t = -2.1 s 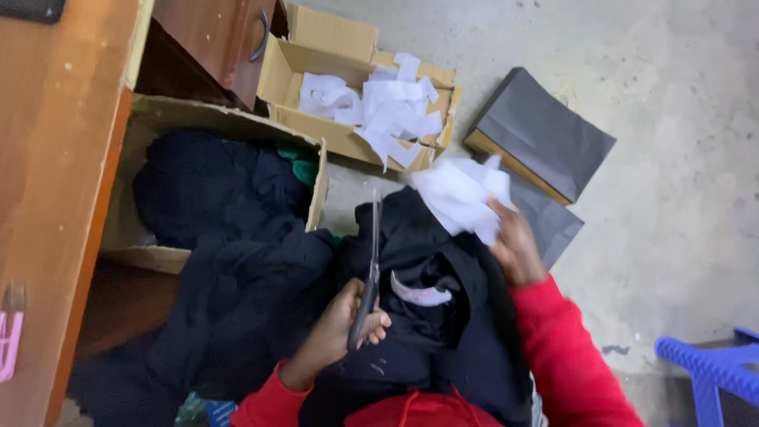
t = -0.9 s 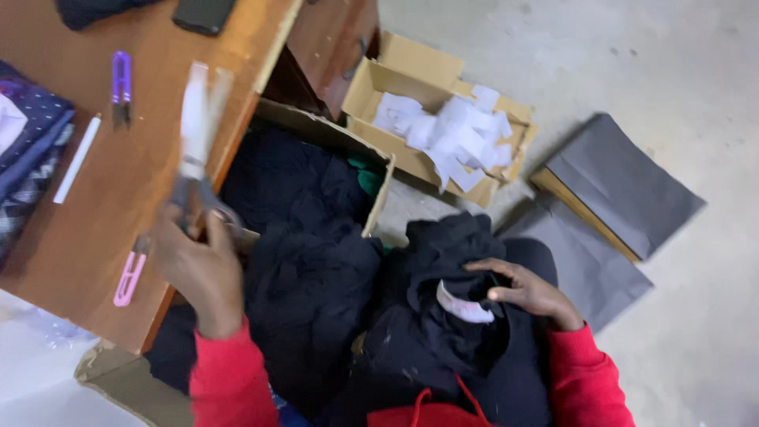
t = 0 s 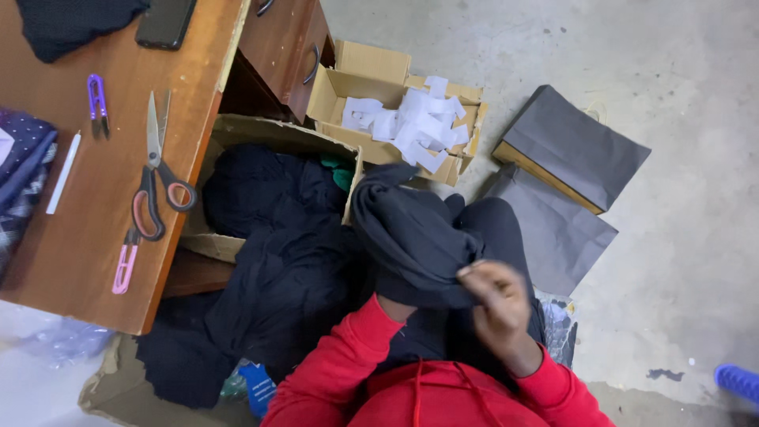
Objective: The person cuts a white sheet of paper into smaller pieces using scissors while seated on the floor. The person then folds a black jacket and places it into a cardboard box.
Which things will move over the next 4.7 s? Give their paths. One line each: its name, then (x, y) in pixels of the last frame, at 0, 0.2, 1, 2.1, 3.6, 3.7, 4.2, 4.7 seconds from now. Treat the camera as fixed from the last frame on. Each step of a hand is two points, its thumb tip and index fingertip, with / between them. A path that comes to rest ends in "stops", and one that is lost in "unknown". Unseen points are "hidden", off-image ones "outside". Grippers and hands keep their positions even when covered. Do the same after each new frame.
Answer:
black collared shirt: (413, 237) (433, 234) (454, 243) (319, 207) (459, 266) (464, 271) (461, 284) (467, 267)
left hand: (469, 333)/(488, 328) (488, 359)/(507, 362) (404, 232)/(407, 228) (122, 263)/(123, 263) (419, 337)/(430, 310) (430, 337)/(444, 311) (313, 267)/(327, 261) (307, 250)/(315, 236)
right hand: (471, 297)/(468, 285) (513, 239)/(506, 231) (529, 248)/(526, 230) (461, 97)/(446, 95) (499, 342)/(496, 339) (563, 337)/(555, 326) (612, 395)/(598, 401) (653, 355)/(632, 352)

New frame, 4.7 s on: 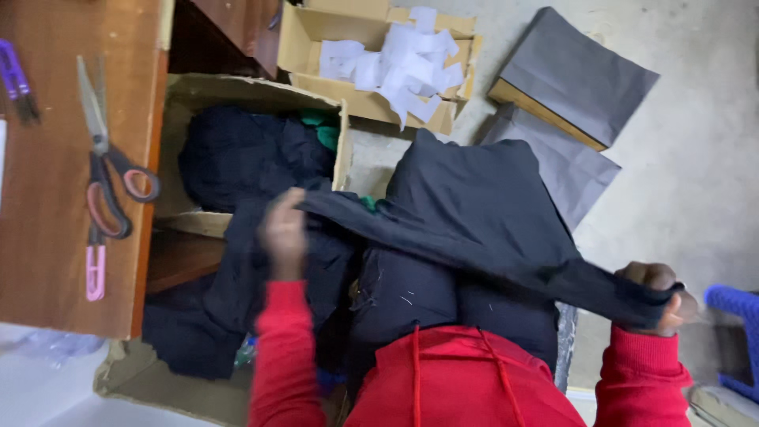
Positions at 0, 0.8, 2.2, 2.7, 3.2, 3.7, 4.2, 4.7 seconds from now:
black collared shirt: (468, 219) (408, 253) (431, 203) (424, 232) (430, 229) (441, 214) (446, 226) (435, 220)
left hand: (298, 220)/(304, 204) (192, 314)/(199, 303) (245, 210)/(231, 218) (285, 268)/(279, 250) (400, 217)/(405, 216) (510, 255)/(526, 249) (431, 153)/(430, 139) (384, 139)/(391, 152)
right hand: (678, 308)/(653, 304) (584, 364)/(581, 354) (634, 208)/(640, 223) (575, 275)/(589, 294) (567, 260)/(560, 267) (596, 243)/(539, 261) (526, 153)/(523, 163) (499, 94)/(493, 112)

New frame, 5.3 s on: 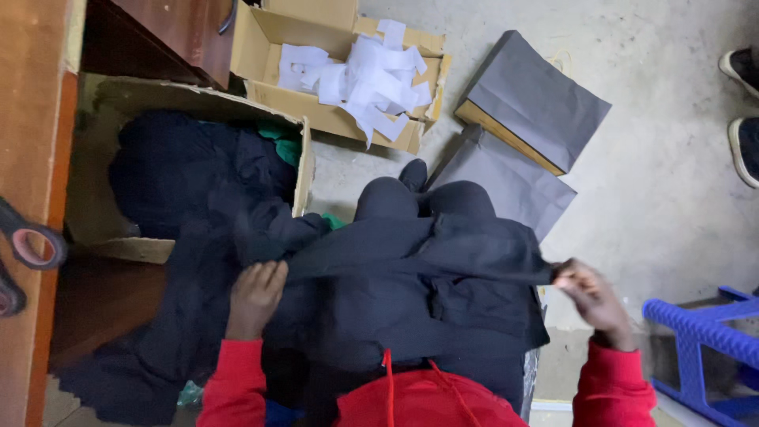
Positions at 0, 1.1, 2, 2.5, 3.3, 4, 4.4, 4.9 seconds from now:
black collared shirt: (397, 285) (421, 288) (403, 281) (351, 282) (412, 283) (440, 297) (478, 271) (475, 266)
left hand: (282, 275)/(286, 269) (441, 290)/(452, 269) (320, 323)/(320, 307) (343, 283)/(339, 259) (329, 290)/(327, 269) (416, 308)/(385, 239) (554, 286)/(550, 250) (535, 342)/(556, 290)
right hand: (559, 285)/(557, 289) (527, 263)/(532, 256) (356, 296)/(349, 265) (374, 261)/(357, 235) (407, 299)/(418, 259) (424, 349)/(400, 289) (488, 363)/(474, 366) (543, 307)/(546, 303)

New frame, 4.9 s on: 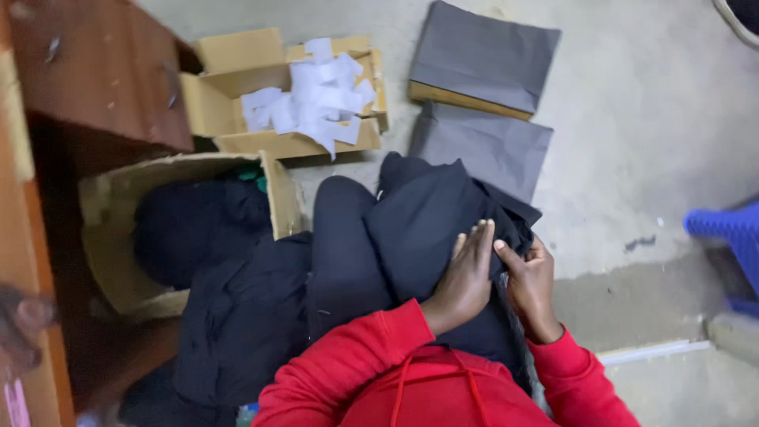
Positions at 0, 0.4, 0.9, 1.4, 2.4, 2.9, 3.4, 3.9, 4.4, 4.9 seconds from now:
black collared shirt: (439, 231) (370, 215) (196, 383) outside (171, 413) stops
black collared shirt: (243, 314) (243, 314) (243, 314) (243, 314) (236, 326) (239, 310) (382, 229) (395, 226) (383, 230) (375, 229)
left hand: (494, 285)/(493, 229) (355, 257)/(344, 228) outside/(170, 398) outside (239, 356)/(226, 355) (327, 301)/(319, 276) (419, 324)/(435, 306) (355, 225)/(369, 202) (385, 275)/(374, 266) (368, 273)/(371, 268)
right hand: (506, 250)/(511, 246) (455, 234)/(449, 221) (400, 223)/(398, 222) (417, 228)/(414, 229) (402, 219)/(399, 215) (379, 231)/(361, 248) (416, 182)/(411, 160) (407, 309)/(398, 278) (453, 260)/(435, 215) (423, 259)/(419, 254)

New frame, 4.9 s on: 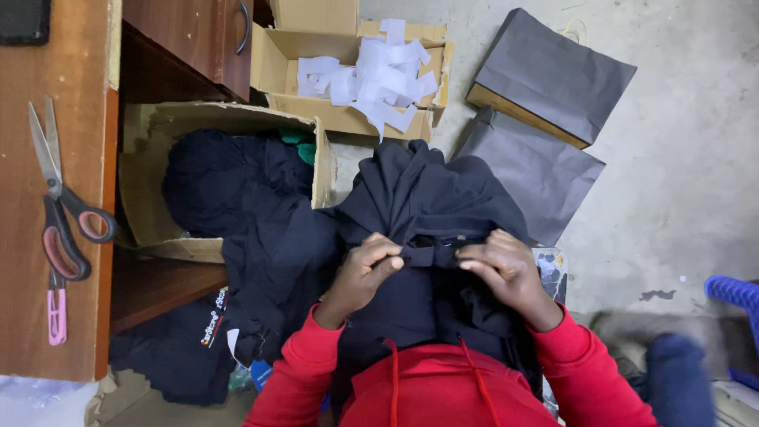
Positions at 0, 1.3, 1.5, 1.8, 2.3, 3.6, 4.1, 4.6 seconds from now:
black collared shirt: (429, 231) (432, 230) (427, 233) (426, 231) (441, 230) (485, 265) (388, 266) (402, 232)
left hand: (406, 270)/(409, 265) (438, 289)/(430, 286) (442, 293)/(434, 291) (441, 301)/(440, 291) (456, 334)/(470, 318) (280, 282)/(296, 265) (232, 273)/(232, 284) (255, 262)/(248, 265)
right hand: (461, 268)/(458, 263) (439, 285)/(438, 277) (444, 284)/(446, 273) (454, 292)/(452, 286) (467, 266)/(482, 278) (433, 347)/(412, 332) (512, 266)/(495, 257) (450, 276)/(452, 265)

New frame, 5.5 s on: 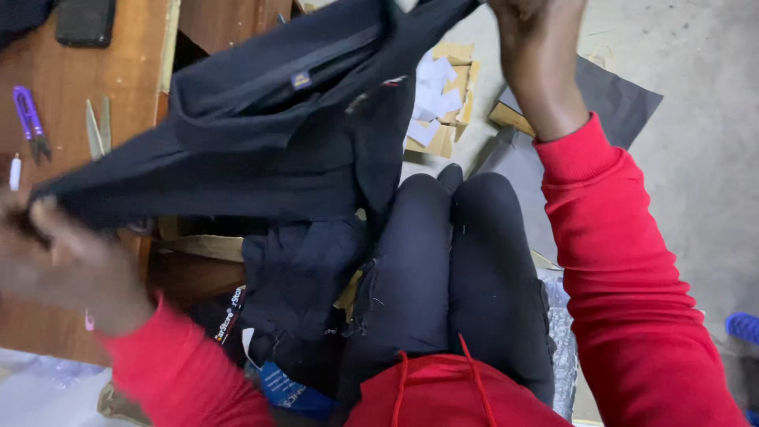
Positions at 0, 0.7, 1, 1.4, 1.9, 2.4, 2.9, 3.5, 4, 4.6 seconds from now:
black collared shirt: (273, 136) (460, 233) (465, 250) (459, 255) (443, 266) (431, 268) (424, 269) (422, 274) (435, 260) (443, 251)
left hand: (60, 225)/(40, 218) (562, 355)/(569, 336) (452, 325)/(454, 314) (398, 338)/(407, 329) (271, 267)/(277, 248) (263, 327)/(269, 307) (266, 304)/(255, 298) (270, 299)/(275, 295) (354, 342)/(360, 320) (388, 317)/(385, 300)
right hand: outside (541, 129)/(544, 128) (530, 227)/(528, 224) (434, 352)/(434, 329) (523, 390)/(521, 386) (514, 388)/(501, 381) (513, 386)/(498, 379) (509, 391)/(502, 385) (536, 305)/(527, 282) (538, 267)/(539, 250)

